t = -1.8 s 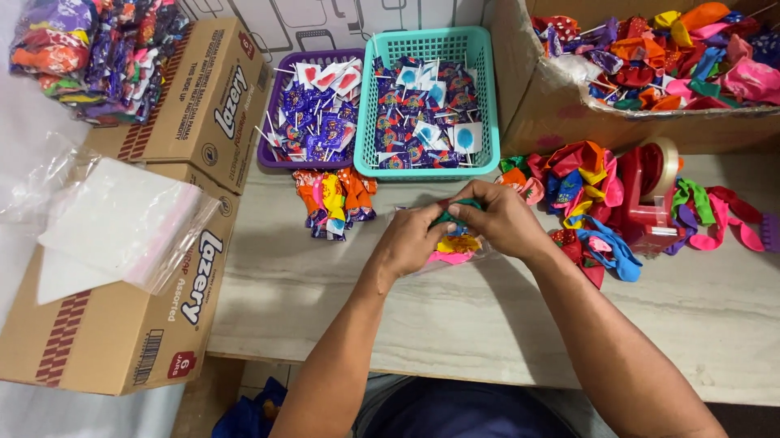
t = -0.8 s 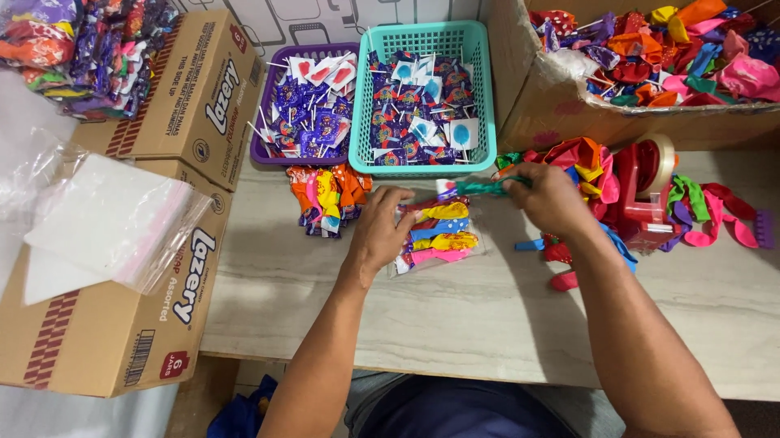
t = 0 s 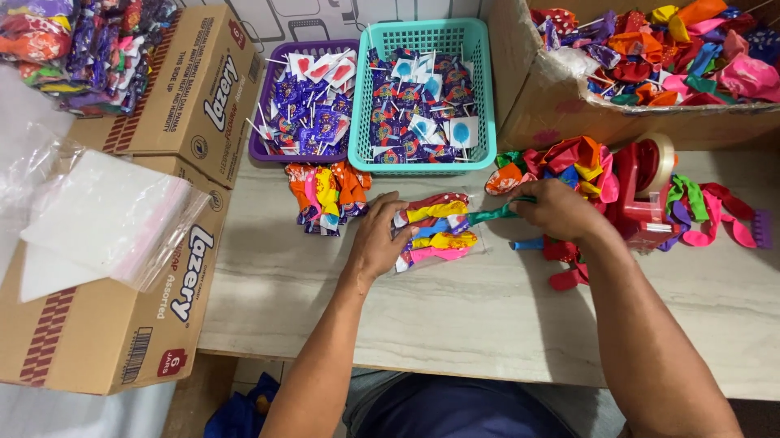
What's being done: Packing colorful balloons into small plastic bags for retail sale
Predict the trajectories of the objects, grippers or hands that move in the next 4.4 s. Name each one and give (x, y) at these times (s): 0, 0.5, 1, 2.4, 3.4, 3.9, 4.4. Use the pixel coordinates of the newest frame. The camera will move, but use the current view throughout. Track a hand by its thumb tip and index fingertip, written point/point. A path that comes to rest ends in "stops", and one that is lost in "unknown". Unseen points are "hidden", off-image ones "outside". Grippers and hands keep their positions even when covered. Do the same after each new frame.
green balloon with lollipop: (490, 214) (441, 205) (438, 201) (442, 196) (454, 196) (435, 198) (435, 198)
yellow printed balloon with lollipop: (327, 191) (327, 191) (327, 191) (327, 191) (327, 191) (322, 193) (353, 180)
left hand: (415, 231)/(407, 206) (416, 232)/(404, 202) (416, 233)/(404, 201) (438, 232)/(430, 201) (449, 231)/(441, 198) (332, 220)/(315, 211) (336, 212)/(334, 207)
right hand: (514, 207)/(506, 203) (470, 205)/(464, 206) (461, 201)/(456, 193) (462, 204)/(461, 203) (473, 199)/(470, 190) (450, 200)/(446, 198) (439, 207)/(432, 204)

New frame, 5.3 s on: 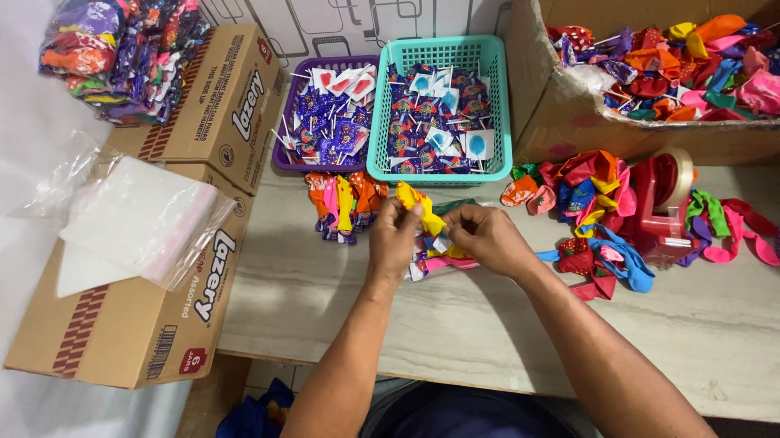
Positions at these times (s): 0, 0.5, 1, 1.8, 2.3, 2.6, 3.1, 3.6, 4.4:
yellow printed balloon with lollipop: (420, 208) (423, 202) (426, 196) (428, 206) (425, 209) (435, 220) (445, 217) (445, 223) (450, 225)
left hand: (421, 204)/(416, 207) (387, 199)/(392, 199) (442, 212)/(432, 211) (428, 207)/(429, 205) (421, 213)/(411, 197) (445, 219)/(438, 204) (445, 216)/(444, 218) (443, 216)/(445, 228) (449, 225)/(448, 228)
right hand: (451, 232)/(444, 234) (459, 222)/(453, 225) (455, 230)/(457, 219) (457, 227)/(461, 199) (464, 217)/(469, 227) (460, 217)/(469, 230) (461, 225)/(463, 230) (463, 219)/(462, 218) (464, 233)/(455, 208)

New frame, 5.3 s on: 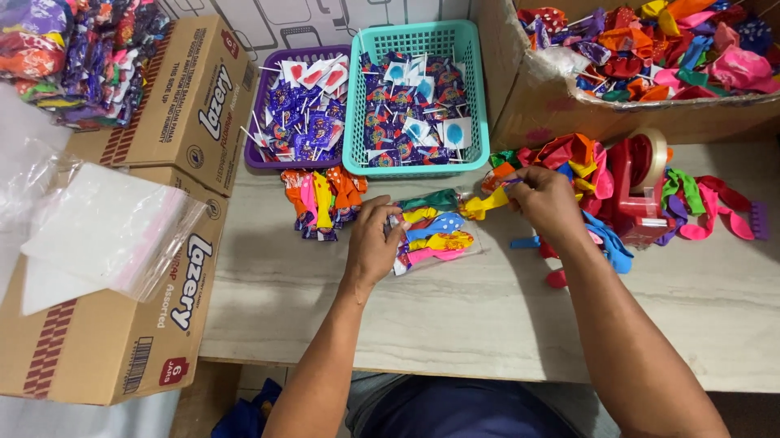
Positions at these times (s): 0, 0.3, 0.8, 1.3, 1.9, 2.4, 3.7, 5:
yellow printed balloon with lollipop: (485, 203) (468, 209) (435, 215) (428, 221) (422, 218) stops
left hand: (406, 224)/(399, 212) (416, 240)/(402, 217) (416, 240)/(399, 213) (415, 240)/(398, 211) (414, 238)/(400, 211) (416, 239)/(403, 212) (424, 230)/(419, 204) (359, 201)/(348, 196)
right hand: (513, 189)/(505, 184) (497, 196)/(489, 194) (455, 208)/(462, 202) (454, 217)/(460, 208) (452, 213)/(453, 204) (451, 212)/(448, 203) (452, 216)/(456, 222) (449, 197)/(449, 198)

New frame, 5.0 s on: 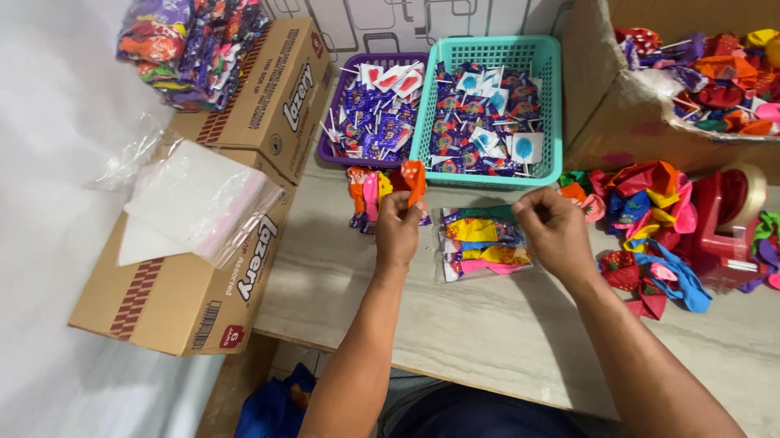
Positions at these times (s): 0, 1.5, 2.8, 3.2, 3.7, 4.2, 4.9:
orange balloon with lollipop: (414, 183) (479, 220) (544, 192) (571, 219) (535, 220) (509, 220) (518, 222)
left hand: (421, 202)/(411, 196) (451, 201)/(457, 180) (465, 213)/(463, 208) (481, 226)/(479, 213) (480, 229)/(476, 212) (479, 232)/(476, 209) (502, 220)/(505, 211)
right hand: (517, 208)/(516, 209) (506, 229)/(504, 220) (582, 190)/(583, 174) (614, 206)/(600, 191) (565, 209)/(558, 202) (532, 217)/(532, 209) (541, 219)/(548, 207)

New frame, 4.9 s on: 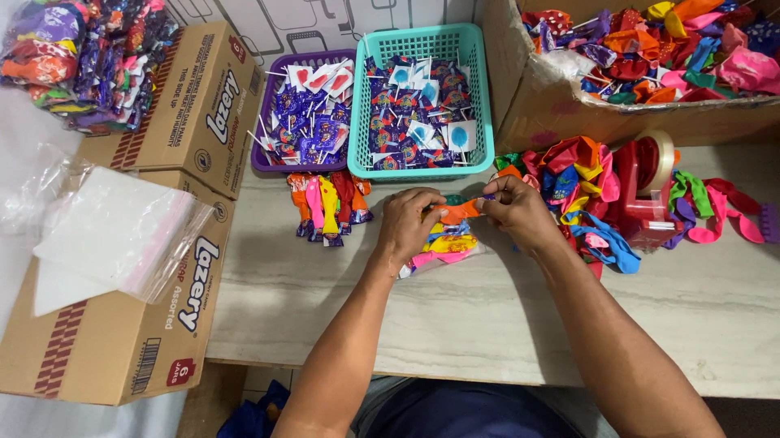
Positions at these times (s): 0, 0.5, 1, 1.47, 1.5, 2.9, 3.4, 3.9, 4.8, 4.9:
orange balloon with lollipop: (458, 212) (451, 211) (445, 211) (439, 217) (439, 217) (439, 217) (437, 218) stops
left hand: (444, 212)/(445, 202) (440, 207)/(443, 203) (440, 206)/(442, 203) (442, 205)/(443, 203) (442, 205)/(443, 203) (437, 231)/(434, 207) (438, 231)/(432, 202) (435, 235)/(422, 196) (440, 239)/(436, 205) (440, 241)/(435, 207)
right hand: (479, 206)/(485, 194) (466, 208)/(475, 200) (456, 212)/(466, 198) (455, 212)/(458, 202) (455, 212)/(457, 203) (459, 207)/(462, 219) (465, 213)/(458, 214) (465, 209)/(461, 213) (460, 213)/(464, 216) (458, 213)/(462, 213)

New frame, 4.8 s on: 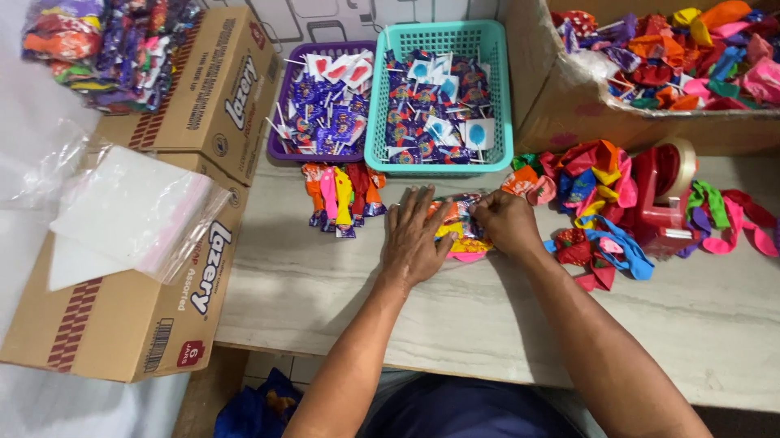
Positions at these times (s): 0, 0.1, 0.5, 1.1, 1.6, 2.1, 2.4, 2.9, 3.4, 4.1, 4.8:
yellow polka-dot balloon with lollipop: (344, 195) (344, 195) (344, 195) (342, 187) (346, 180) (426, 185) (441, 189) (477, 191) (521, 199) (480, 220) (448, 223)
left hand: (455, 235)/(452, 201) (455, 236)/(451, 202) (436, 231)/(429, 197) (345, 203)/(332, 195) (345, 199)/(333, 183) (426, 191)/(422, 182) (425, 191)/(429, 165) (449, 206)/(449, 201) (445, 227)/(437, 205) (443, 239)/(434, 207) (444, 237)/(436, 205)
right hand: (476, 210)/(479, 213) (474, 209)/(477, 210) (473, 214)/(480, 213) (481, 210)/(483, 209) (506, 193)/(511, 183) (462, 222)/(460, 204) (486, 214)/(482, 200) (528, 189)/(521, 182) (568, 188)/(561, 182) (519, 209)/(514, 213) (476, 212)/(477, 210)

